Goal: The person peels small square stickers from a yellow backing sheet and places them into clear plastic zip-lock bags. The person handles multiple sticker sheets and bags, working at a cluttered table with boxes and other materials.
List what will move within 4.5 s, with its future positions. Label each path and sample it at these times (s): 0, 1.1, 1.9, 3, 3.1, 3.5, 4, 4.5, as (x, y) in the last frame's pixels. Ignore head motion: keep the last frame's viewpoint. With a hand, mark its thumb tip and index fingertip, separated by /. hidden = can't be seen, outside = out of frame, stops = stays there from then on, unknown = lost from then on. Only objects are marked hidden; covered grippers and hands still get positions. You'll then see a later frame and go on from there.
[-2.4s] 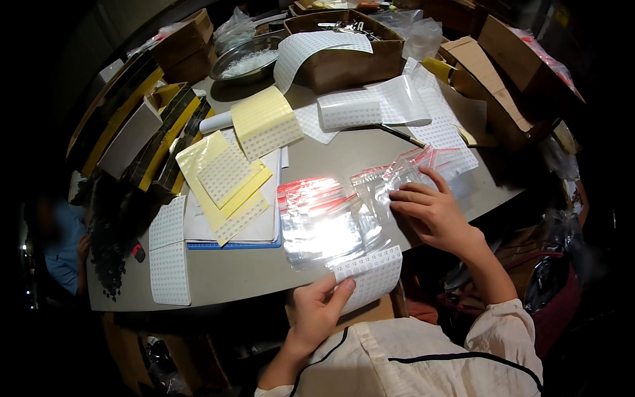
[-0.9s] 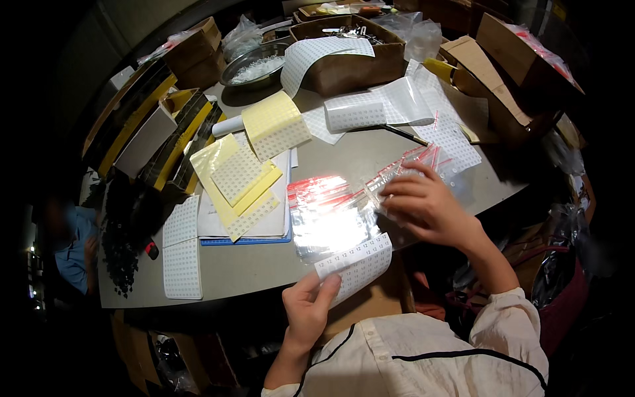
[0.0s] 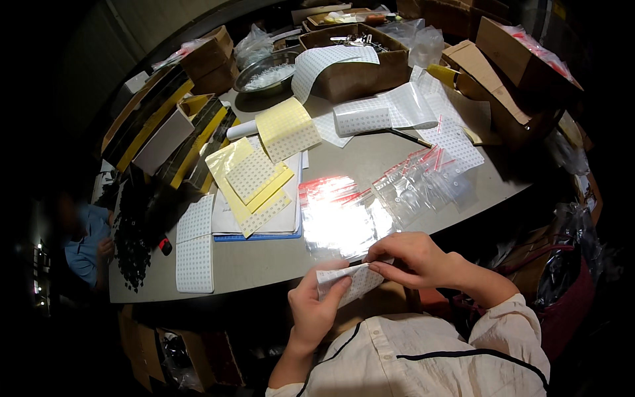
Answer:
white numbered sticker sheet: (350, 281) (358, 277) (361, 270) (353, 269) (353, 270) (352, 277) (349, 276) (353, 269)
clear zip bag with red seal: (349, 220) (366, 217) (406, 195) hidden hidden hidden hidden hidden
clear zip bag with red seal: hidden hidden (363, 211) (383, 199) (387, 195) (387, 195) hidden hidden
clear zip bag with red seal: hidden hidden hidden hidden hidden (355, 220) (370, 216) (393, 197)
left hand: (347, 280)/(342, 265) (350, 283)/(345, 266) (357, 275)/(353, 258) (344, 275)/(340, 259) (345, 277)/(341, 260) (344, 283)/(340, 266) (339, 281)/(335, 266) (343, 278)/(339, 262)
right hand: (381, 268)/(376, 259) (381, 233)/(369, 226) (395, 256)/(388, 246) (393, 238)/(383, 232) (391, 255)/(381, 248) (383, 258)/(377, 252) (387, 230)/(380, 224) (409, 226)/(401, 216)

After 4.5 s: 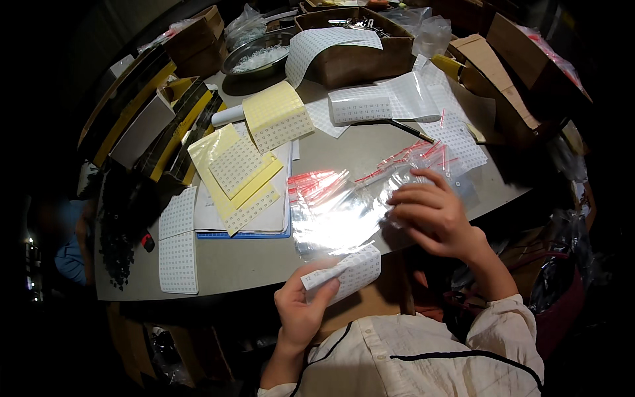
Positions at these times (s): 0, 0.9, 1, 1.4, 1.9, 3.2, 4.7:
white numbered sticker sheet: (346, 273) (354, 281) (354, 280) (345, 273) (342, 275) (360, 278) (362, 273)
clear zip bag with red seal: (392, 197) (395, 196) (395, 196) (403, 189) (401, 192) (403, 189) hidden
left hand: (335, 282)/(331, 265) (346, 292)/(345, 273) (346, 292)/(345, 273) (333, 285)/(329, 268) (331, 287)/(324, 264) (354, 278)/(356, 267) (355, 269)/(357, 263)
right hand: (408, 228)/(401, 218) (392, 257)/(389, 252) (390, 252)/(387, 248) (405, 188)/(405, 180) (408, 213)/(395, 202) (379, 263)/(374, 255) (371, 247)/(367, 234)

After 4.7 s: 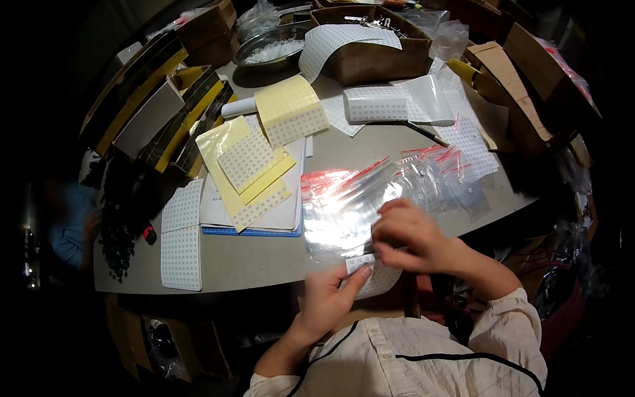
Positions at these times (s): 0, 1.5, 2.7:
white numbered sticker sheet: (372, 275) (378, 273) (393, 266)
clear zip bag with red seal: (370, 202) (370, 202) (404, 184)
left hand: (366, 271)/(367, 265) (376, 271)/(378, 268) (381, 268)/(385, 259)
right hand: (382, 249)/(380, 236) (391, 263)/(387, 254) (418, 182)/(418, 176)

